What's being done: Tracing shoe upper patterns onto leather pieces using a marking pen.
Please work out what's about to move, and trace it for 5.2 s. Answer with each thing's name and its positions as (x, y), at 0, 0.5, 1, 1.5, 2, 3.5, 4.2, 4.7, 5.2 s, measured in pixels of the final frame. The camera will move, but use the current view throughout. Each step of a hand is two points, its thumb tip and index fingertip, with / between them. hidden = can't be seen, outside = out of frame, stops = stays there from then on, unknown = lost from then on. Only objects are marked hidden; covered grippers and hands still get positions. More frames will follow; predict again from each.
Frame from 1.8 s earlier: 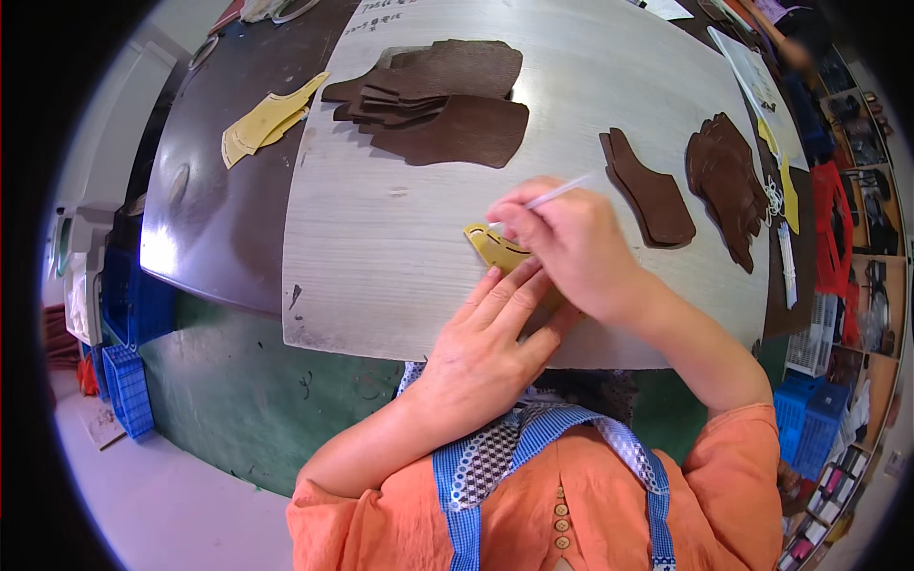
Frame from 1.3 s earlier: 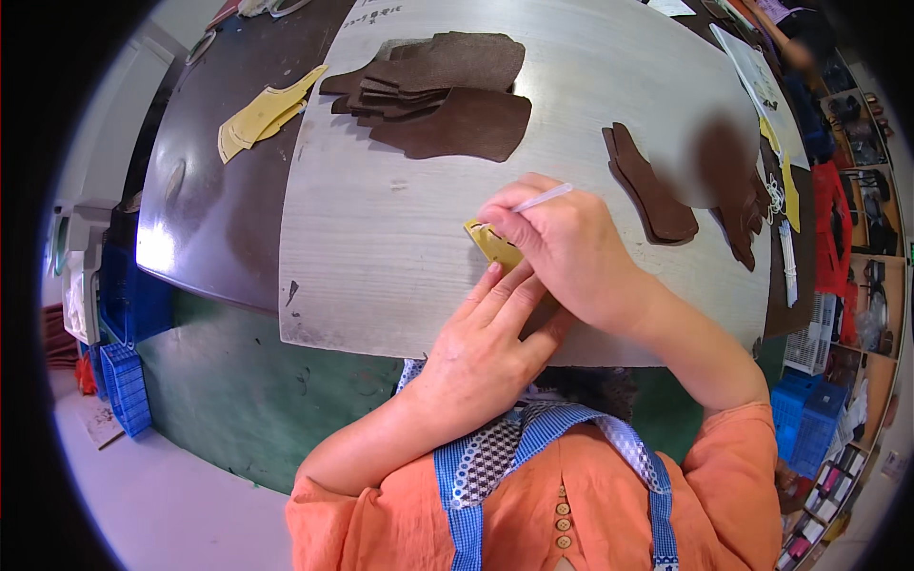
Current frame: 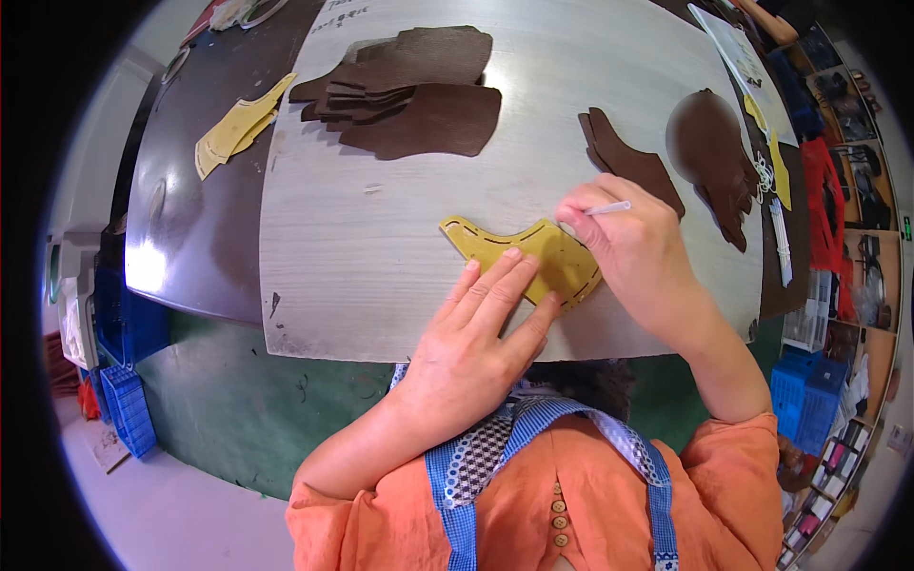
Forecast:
white marking pen: (597, 211) (616, 303) (625, 266) (671, 263) (621, 252) (613, 248) (667, 265) (655, 250) (560, 192)
yellow slotted pattern template: (526, 257) (528, 260) (531, 256) (571, 243) (526, 248) (525, 247) (569, 253) (547, 256) (517, 248)
brown leather piece: (436, 121) (436, 121) (436, 121) (503, 255) (513, 234) hidden (652, 167) stops
brown leather piece: hidden hidden hidden (427, 58) (427, 58) (427, 58) (528, 261) hidden hidden
left hand: (528, 341)/(554, 302) (524, 338)/(547, 296) (519, 334)/(545, 289) (521, 346)/(542, 290) (539, 336)/(566, 289) (534, 335)/(555, 286) (548, 356)/(571, 301) (539, 342)/(572, 303) (535, 350)/(562, 314)
right hand: (563, 220)/(571, 218) (579, 300)/(587, 294) (590, 264)/(598, 249) (635, 245)/(634, 239) (585, 243)/(596, 230) (594, 240)/(605, 225) (625, 261)/(628, 248) (629, 234)/(638, 220) (509, 198)/(506, 199)

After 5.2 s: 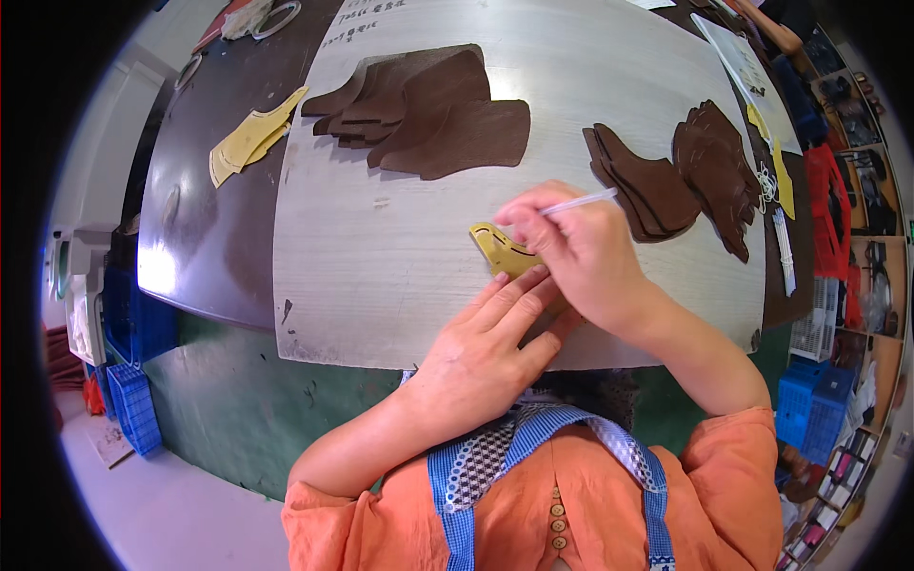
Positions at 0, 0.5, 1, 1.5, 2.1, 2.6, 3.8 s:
white marking pen: (563, 207) (644, 228) (634, 287) (727, 249) (629, 259) (527, 210) (617, 272)
yellow slotted pattern template: (523, 261) (551, 271) (554, 272) (651, 203) (541, 263) (501, 257) (543, 263)
brown leather piece: (471, 140) (471, 140) (471, 140) (545, 253) (533, 247) hidden hidden
left hand: (539, 359)/(565, 325) (542, 354)/(572, 311) (539, 350)/(571, 308) (510, 337)/(522, 262) (544, 347)/(569, 304) (547, 352)/(563, 314) (537, 342)/(562, 299)
right hand: (514, 213)/(511, 214) (598, 241)/(603, 242) (616, 275)/(622, 265) (695, 229)/(693, 226) (597, 258)/(607, 226) (483, 227)/(487, 224) (599, 257)/(607, 244)

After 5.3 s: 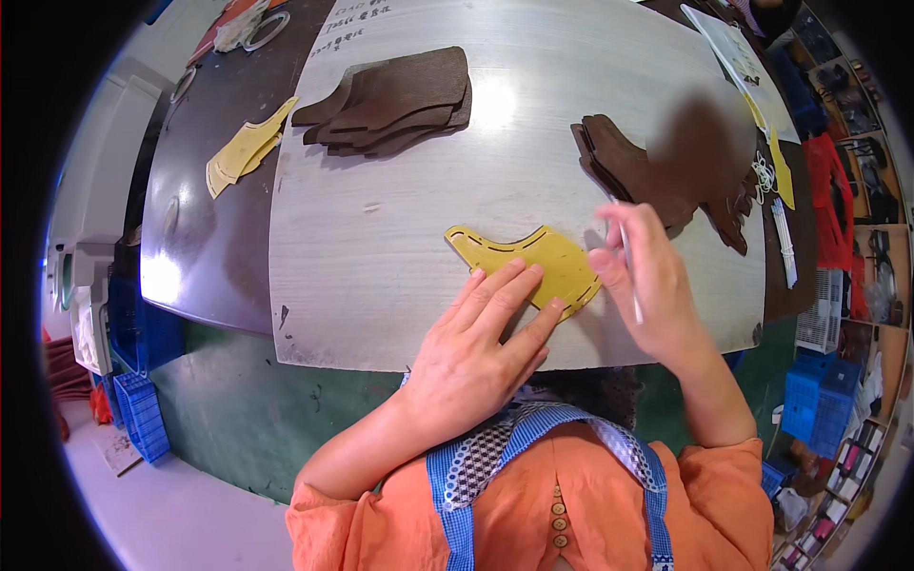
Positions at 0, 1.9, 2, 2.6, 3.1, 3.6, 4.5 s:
white marking pen: (628, 263) (573, 293) (572, 294) (731, 209) (617, 281) (565, 205) (630, 275)
yellow slotted pattern template: (531, 264) (494, 280) (488, 277) (670, 151) (523, 276) (508, 278) (518, 274)
brown leather piece: hidden (528, 259) (526, 256) (588, 209) (641, 170) stops
brown leather piece: (407, 93) (429, 135) (422, 142) (510, 255) (506, 284) hidden hidden
left hand: (537, 353)/(562, 308) (442, 143)/(421, 75) (422, 147)/(398, 76) (491, 350)/(507, 289) (530, 352)/(551, 318) (525, 354)/(547, 319) (524, 351)/(540, 312)
right hand: (589, 248)/(597, 234) (541, 298)/(566, 253) (536, 293)/(562, 251) (708, 174)/(713, 173) (571, 262)/(581, 253) (493, 223)/(489, 227) (581, 288)/(587, 289)

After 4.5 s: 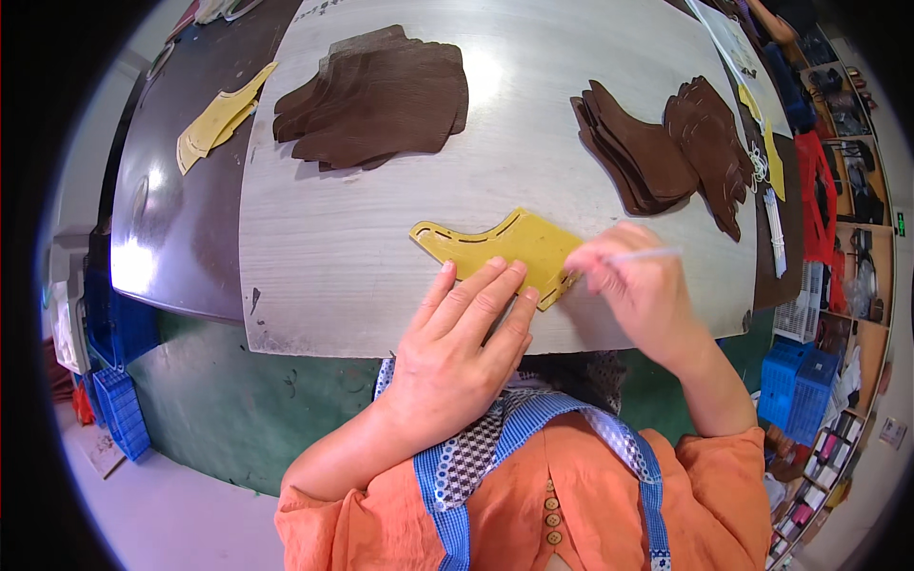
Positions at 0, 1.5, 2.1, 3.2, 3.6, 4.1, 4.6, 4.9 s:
white marking pen: (628, 258) (604, 180) (618, 205) (690, 258) (624, 251) (503, 212) (621, 291) (622, 254)
yellow slotted pattern template: (510, 254) (513, 251) (513, 251) (593, 239) (525, 263) (483, 261) (523, 260) (529, 260)
brown leather piece: hidden (394, 112) (394, 112) (514, 272) (515, 253) hidden hidden hidden
left hand: (515, 336)/(533, 295) (532, 344)/(554, 301) (531, 344)/(545, 299) (532, 371)/(556, 309) (533, 351)/(562, 312) (536, 354)/(558, 318) (536, 351)/(553, 305) (535, 351)/(555, 306)
right hand: (577, 271)/(583, 272) (536, 196)/(531, 195) (567, 226)/(571, 227) (662, 236)/(660, 228) (584, 252)/(593, 229) (460, 230)/(466, 229) (586, 289)/(583, 290) (601, 248)/(610, 238)

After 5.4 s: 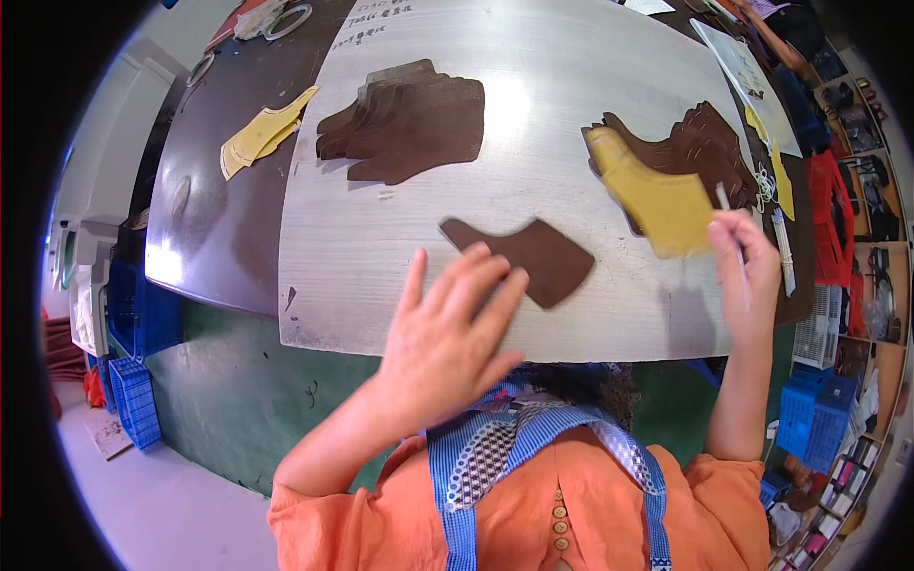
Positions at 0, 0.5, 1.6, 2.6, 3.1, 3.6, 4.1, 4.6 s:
white marking pen: (733, 236) (625, 283) (635, 286) (645, 287) (578, 212) (647, 243) (625, 281) (748, 253)
yellow slotted pattern template: (660, 200) (536, 277) (532, 274) (551, 278) (537, 278) (547, 281) (544, 278) (683, 203)
brown leather piece: (428, 136) (428, 136) (428, 136) (536, 264) hidden hidden hidden hidden
brown leather piece: hidden hidden hidden (422, 119) (422, 119) (422, 119) (422, 119) (530, 245)
left hand: (510, 350)/(524, 279) (538, 358)/(560, 318) (530, 356)/(548, 312) (550, 360)/(579, 324) (544, 356)/(568, 324) (542, 360)/(561, 322) (543, 358)/(560, 317) (495, 340)/(510, 258)
right hand: (714, 222)/(714, 220) (596, 275)/(603, 256) (596, 296)/(602, 288) (605, 281)/(609, 269) (537, 220)/(532, 224) (602, 248)/(605, 249) (606, 271)/(614, 258) (737, 225)/(733, 223)

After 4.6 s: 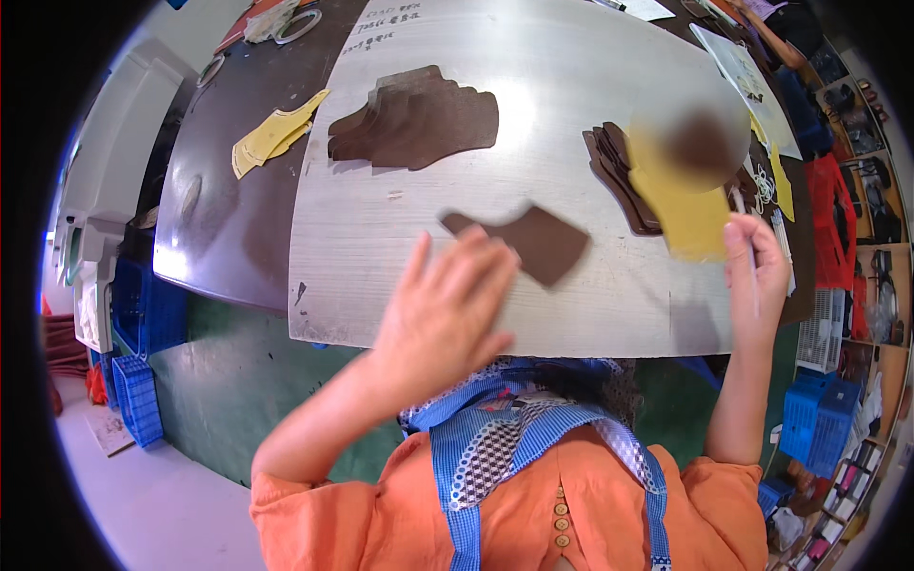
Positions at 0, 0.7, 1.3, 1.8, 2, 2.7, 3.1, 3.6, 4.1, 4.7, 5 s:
white marking pen: (745, 250) (632, 237) (646, 253) (621, 291) (717, 253) (628, 283) (561, 214) (637, 228) (629, 274) (728, 265) (631, 293)
yellow slotted pattern template: (681, 203) (547, 283) (549, 285) (549, 282) (644, 197) (543, 275) (521, 273) (544, 276) (542, 274) (647, 222) (545, 277)
brown leather piece: (440, 128) (440, 128) (440, 128) (440, 128) (440, 128) (534, 256) hidden hidden hidden hidden hidden
brown leather piece: hidden hidden hidden hidden hidden (427, 123) (427, 123) (427, 123) (427, 123) (544, 274) (533, 261)
left hand: (499, 337)/(513, 256) (538, 358)/(567, 325) (543, 358)/(561, 323) (541, 353)/(562, 318) (484, 258)/(490, 201) (542, 352)/(570, 318) (544, 354)/(562, 321) (543, 356)/(565, 317) (542, 354)/(563, 312) (510, 360)/(528, 289) (541, 351)/(568, 320)
right hand: (733, 223)/(730, 221) (597, 225)/(592, 221) (604, 260)/(604, 268) (606, 282)/(611, 273) (680, 223)/(685, 223) (601, 270)/(606, 256) (516, 223)/(516, 226) (601, 230)/(603, 237) (611, 266)/(613, 262) (700, 236)/(694, 233) (594, 282)/(603, 270)

